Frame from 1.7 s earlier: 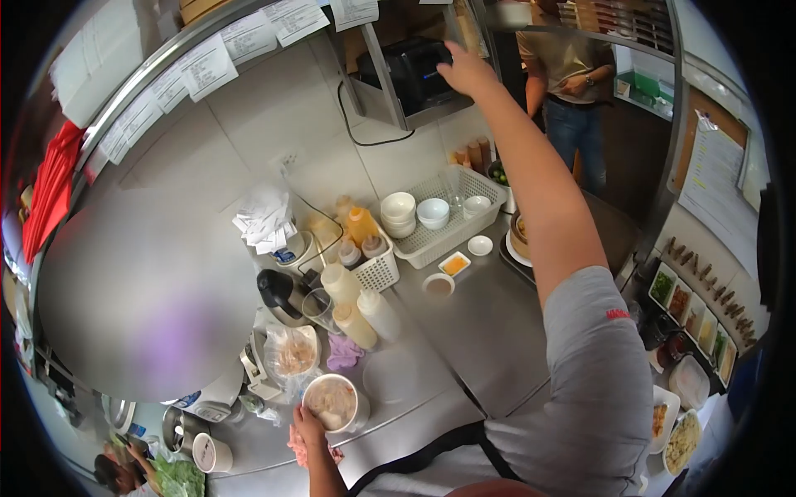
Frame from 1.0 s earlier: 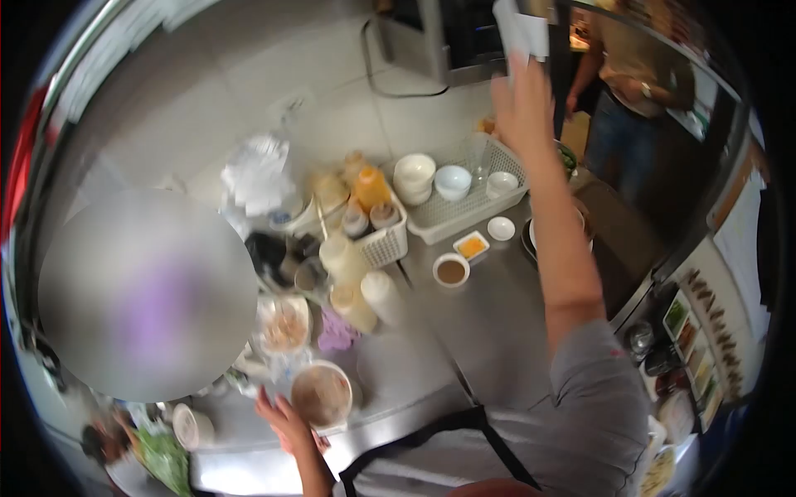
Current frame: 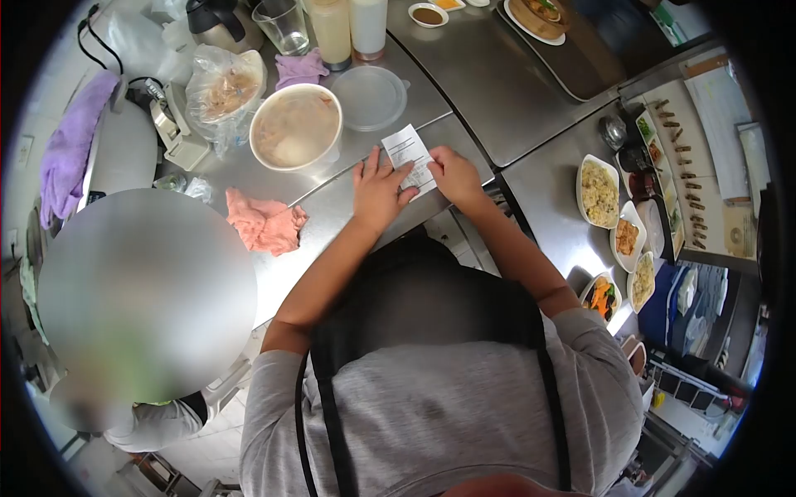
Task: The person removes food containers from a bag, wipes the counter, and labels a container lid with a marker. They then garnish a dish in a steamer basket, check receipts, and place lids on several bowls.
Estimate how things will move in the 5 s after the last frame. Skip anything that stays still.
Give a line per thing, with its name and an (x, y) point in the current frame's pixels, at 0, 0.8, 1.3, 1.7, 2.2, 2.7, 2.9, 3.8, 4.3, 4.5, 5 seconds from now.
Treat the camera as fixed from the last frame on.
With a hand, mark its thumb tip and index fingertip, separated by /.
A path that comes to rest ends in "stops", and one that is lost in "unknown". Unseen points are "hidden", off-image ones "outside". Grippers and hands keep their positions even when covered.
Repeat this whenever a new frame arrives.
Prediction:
white printed order ticket: (409, 162) (401, 157) (477, 62) hidden hidden hidden hidden hidden hidden hidden hidden
left hand: (413, 192)/(407, 161) (416, 196)/(398, 152) (408, 181)/(382, 144) (410, 180)/(385, 147) (388, 185)/(368, 162) (284, 170)/(265, 158) (253, 159)/(234, 142) (179, 211)/(187, 204) (181, 152)/(186, 158) (173, 161)/(173, 165) (254, 139)/(256, 144)
right hand: (434, 163)/(435, 159) (439, 176)/(444, 173) (473, 116)/(459, 91) unknown

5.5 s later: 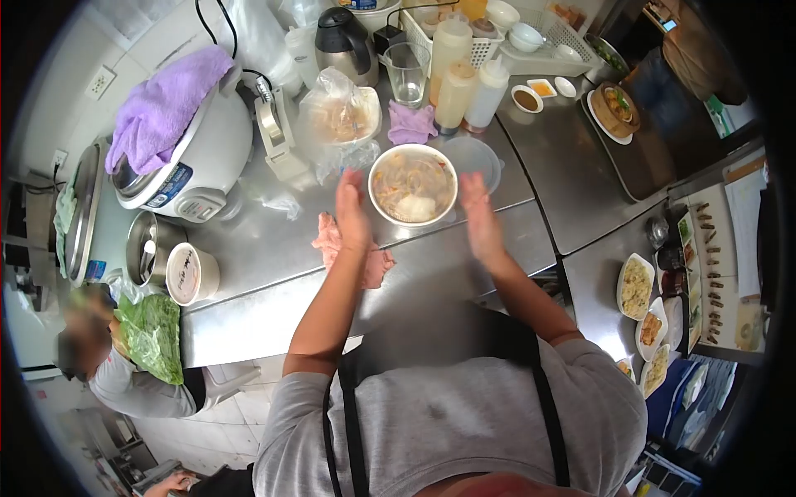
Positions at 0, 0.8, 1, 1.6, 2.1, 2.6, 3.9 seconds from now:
white paper soup tub with clear lid: (413, 186) (413, 186) (413, 186) (413, 186) (400, 189) (398, 185) (380, 192)
left hand: (351, 184)/(355, 171) (258, 239)/(273, 226) (248, 220)/(263, 215) (287, 152)/(285, 159) (368, 166)/(375, 167) (362, 177)/(367, 168) (220, 242)/(225, 232)
right hand: (478, 193)/(470, 175) (275, 137)/(292, 142) (253, 166)/(268, 172) (356, 258)/(366, 260) (424, 220)/(432, 215) (449, 208)/(453, 191) (273, 139)/(290, 142)

